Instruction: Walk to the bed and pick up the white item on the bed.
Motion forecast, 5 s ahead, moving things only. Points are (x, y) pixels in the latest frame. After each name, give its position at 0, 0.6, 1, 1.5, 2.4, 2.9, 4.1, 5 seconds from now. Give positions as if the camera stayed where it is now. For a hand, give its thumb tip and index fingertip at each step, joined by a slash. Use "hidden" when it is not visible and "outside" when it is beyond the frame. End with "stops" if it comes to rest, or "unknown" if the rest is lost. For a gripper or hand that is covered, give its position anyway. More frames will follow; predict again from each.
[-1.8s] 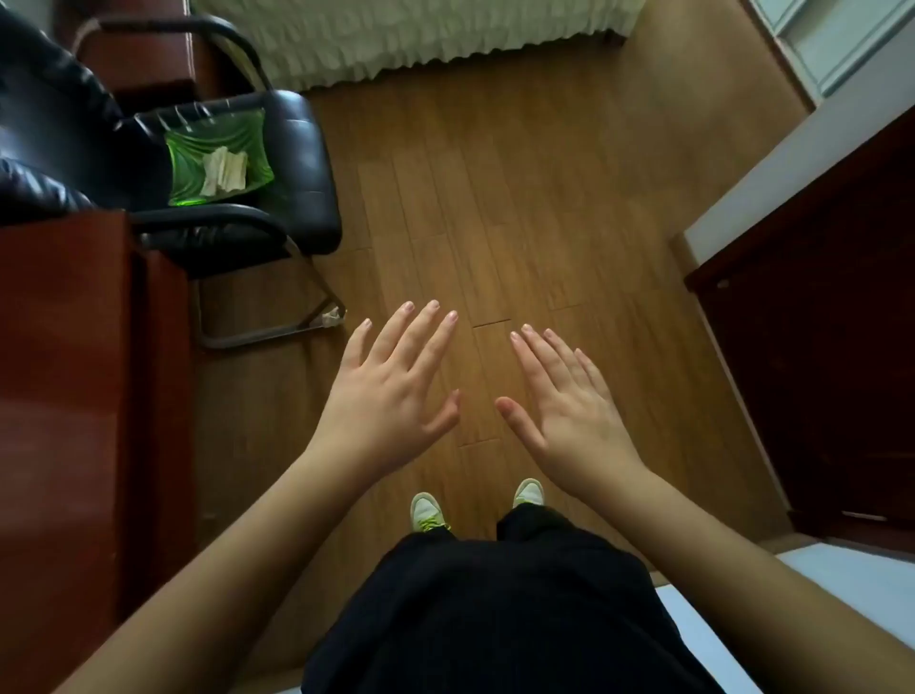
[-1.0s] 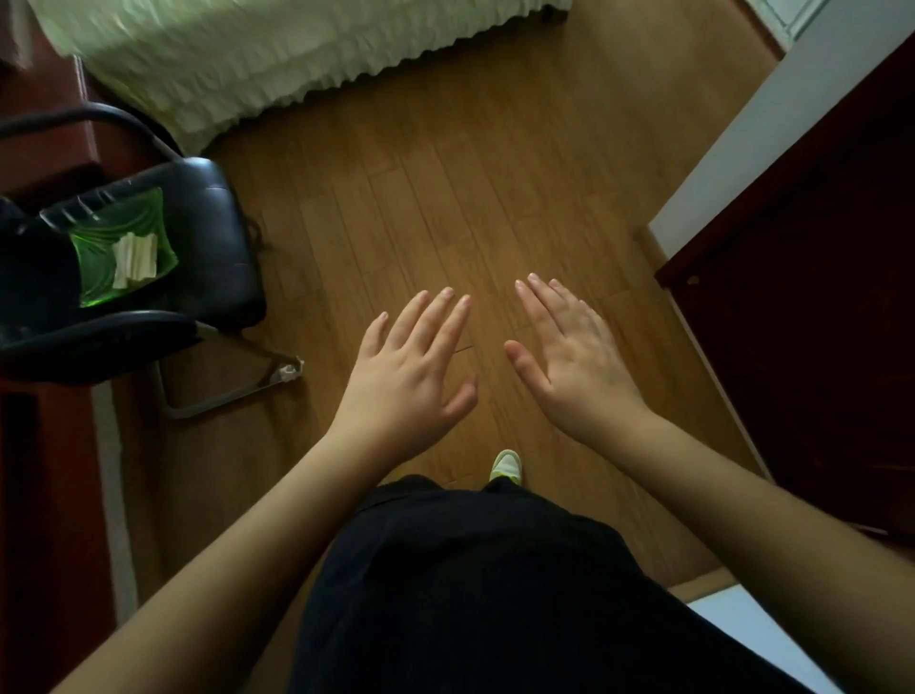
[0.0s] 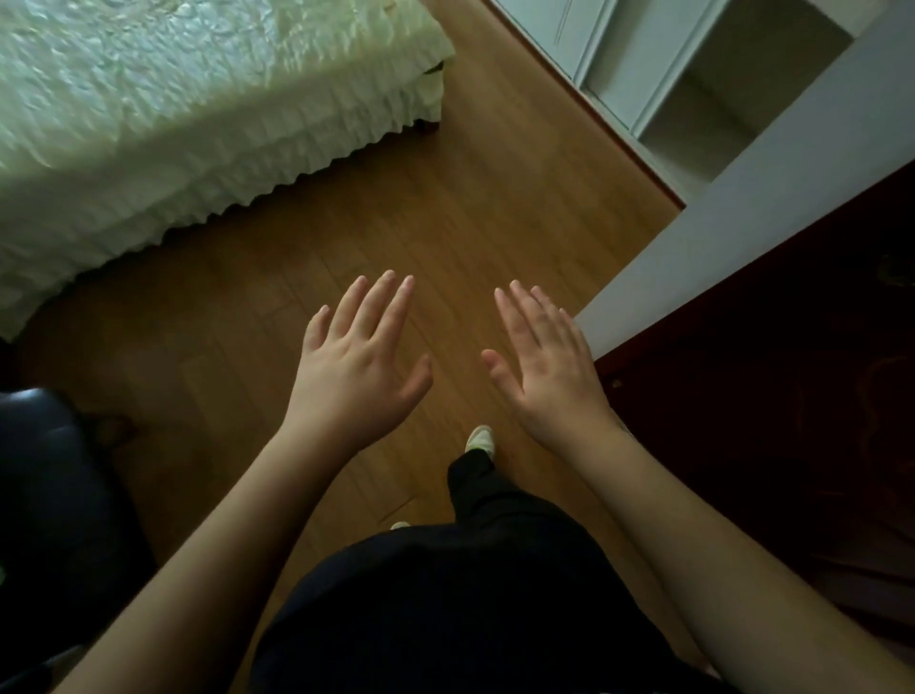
left hand: (434, 352)/(405, 272) (511, 144)/(491, 90) (461, 51)/(447, 6) outside outside outside outside outside
right hand: (488, 350)/(504, 288) (547, 136)/(551, 103) (507, 50)/(512, 33) outside outside outside outside outside

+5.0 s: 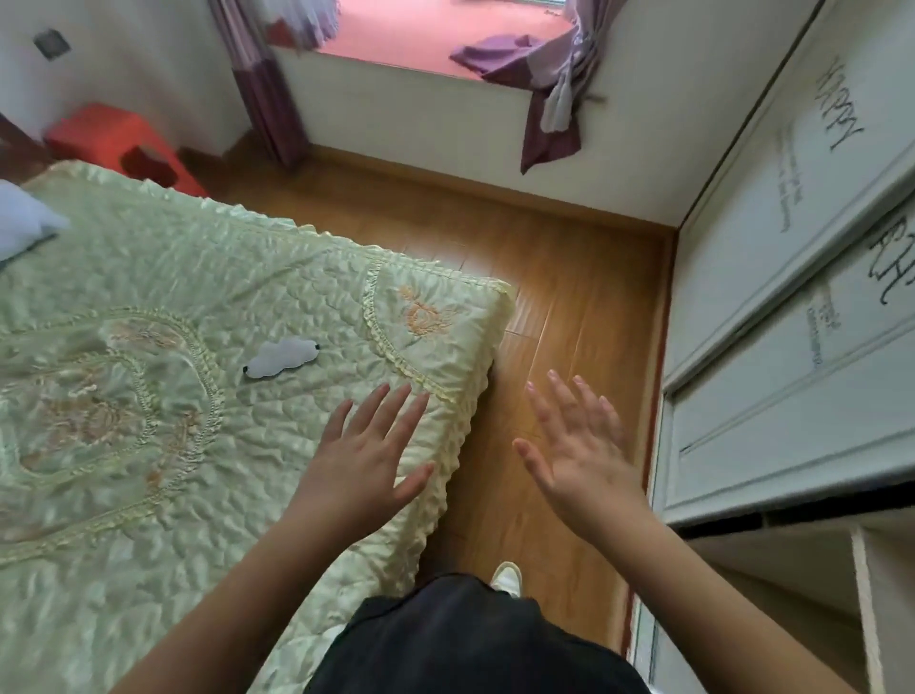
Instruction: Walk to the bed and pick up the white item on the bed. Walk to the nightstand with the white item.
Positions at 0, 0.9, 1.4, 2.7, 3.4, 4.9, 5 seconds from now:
white cloud-shaped eye mask: (280, 356) (280, 356) (280, 356) (280, 356) (266, 352) (183, 282) (170, 278)
left hand: (431, 455)/(420, 383) (316, 346)/(275, 304) (284, 322)/(234, 290) (277, 378)/(251, 368) (270, 359)/(245, 351) (202, 307)/(175, 287) (177, 293)/(155, 282)
right hand: (519, 438)/(533, 379) (353, 317)/(343, 280) (310, 306)/(293, 276) (300, 365)/(279, 352) (286, 346)/(293, 347) (196, 272)/(191, 288) (183, 273)/(183, 293)

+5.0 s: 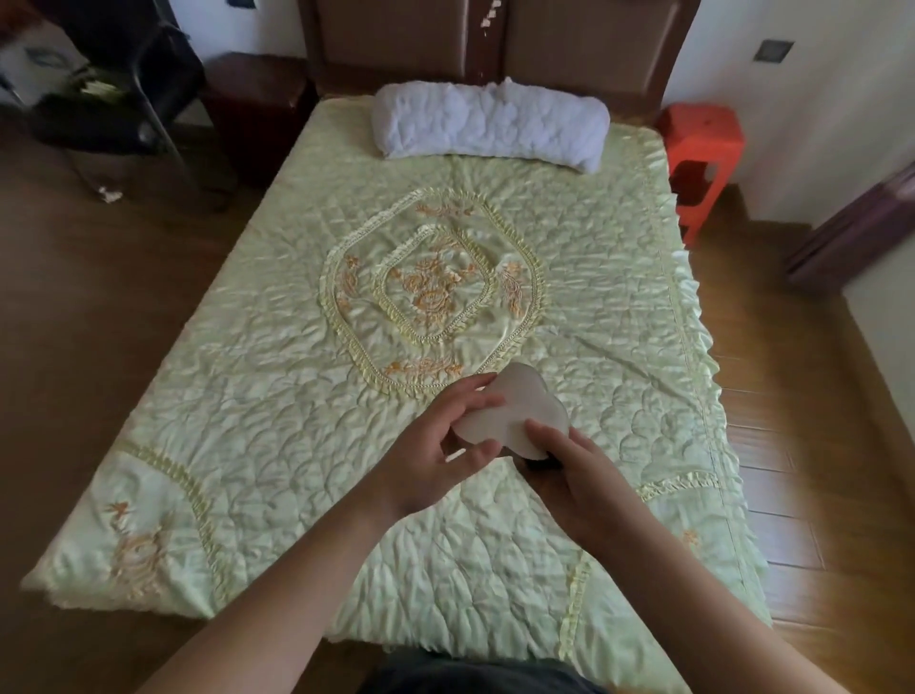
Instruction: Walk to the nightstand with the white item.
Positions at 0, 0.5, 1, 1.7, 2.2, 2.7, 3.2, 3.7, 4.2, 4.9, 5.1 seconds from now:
white cloud-shaped eye mask: (515, 409) (488, 400) (460, 433) (365, 601) outside outside outside outside outside outside outside
left hand: (496, 434)/(503, 395) (441, 424)/(449, 379) (407, 473)/(412, 412) outside/(270, 609) outside outside outside outside outside outside outside
right hand: (527, 421)/(511, 414) (499, 416)/(486, 365) (493, 455)/(469, 403) (427, 596)/(369, 559) outside outside outside outside outside outside outside

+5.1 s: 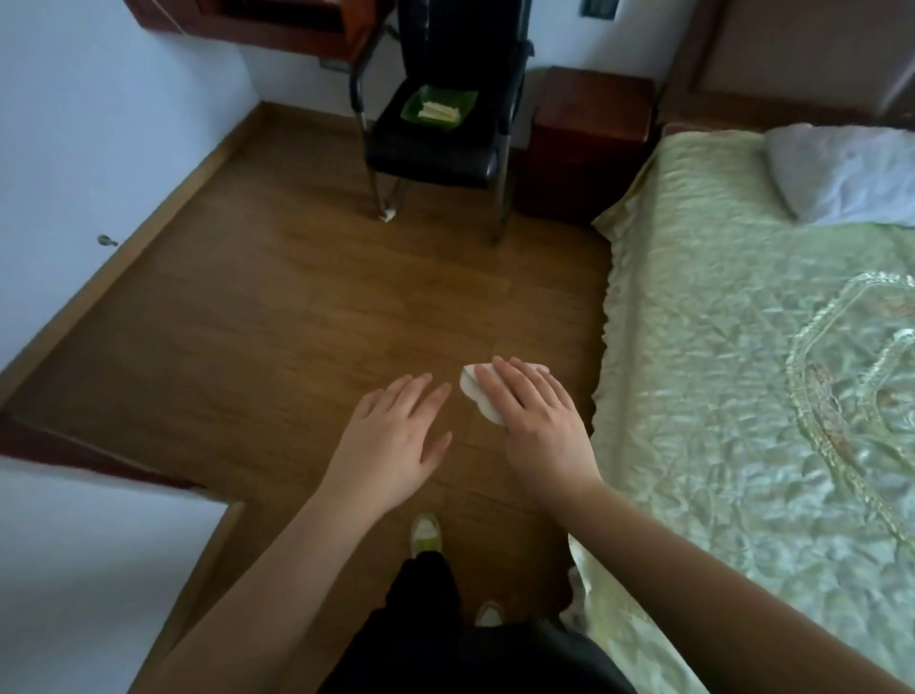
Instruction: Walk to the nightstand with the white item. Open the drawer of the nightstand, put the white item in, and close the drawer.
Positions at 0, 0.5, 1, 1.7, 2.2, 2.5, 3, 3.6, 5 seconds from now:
white cloud-shaped eye mask: (483, 389) (479, 167) (567, 72) outside outside outside (615, 46) (608, 96) (593, 124)
left hand: (450, 432)/(444, 382) (463, 231)/(474, 198) (528, 150)/(538, 124) (578, 80)/(583, 68) (575, 30)/(582, 20) (576, 55)/(582, 41) (576, 122)/(576, 124) (572, 160)/(573, 166) (561, 188)/(564, 188)
right hand: (500, 416)/(487, 367) (505, 238)/(499, 199) (580, 144)/(576, 121) (608, 73)/(605, 53) (605, 22)/(603, 11) (617, 47)/(613, 34) (609, 104)/(605, 88) (604, 145)/(603, 126) (593, 152)/(598, 160)

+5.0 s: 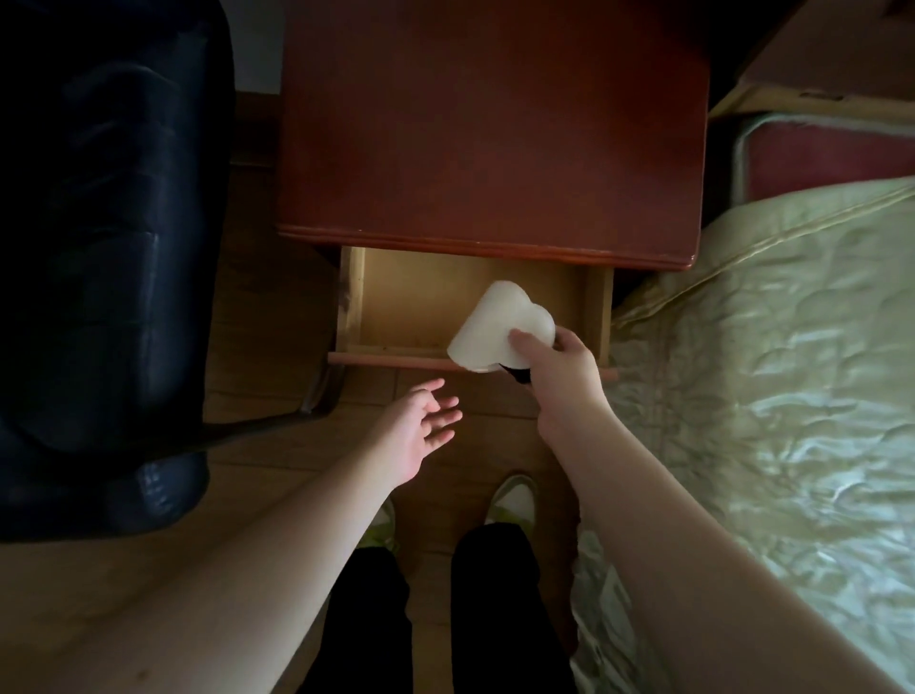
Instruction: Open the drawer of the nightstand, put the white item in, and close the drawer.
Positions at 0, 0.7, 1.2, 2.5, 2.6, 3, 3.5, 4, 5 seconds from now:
white cloud-shaped eye mask: (499, 328) (387, 292) (359, 301) (338, 275) (338, 275) (338, 275) (338, 275) (338, 275) hidden
wooden nightstand drawer: (472, 315) (472, 315) (472, 315) (472, 315) (472, 315) (469, 304) (466, 292) (468, 286) (465, 268)
left hand: (433, 414)/(446, 385) (413, 398)/(422, 372) (409, 380)/(427, 366) (394, 363)/(421, 350) (387, 360)/(420, 351) (357, 326)/(410, 348) (363, 316)/(412, 337) (340, 292)/(406, 317) (316, 250)/(392, 250)
right hand: (515, 330)/(534, 322) (433, 302)/(442, 282) (412, 307)/(428, 287) (375, 303)/(403, 295) (370, 296)/(399, 289) (415, 384)/(393, 330) (445, 339)/(392, 300) (445, 347)/(418, 296) (609, 273)/(532, 268)

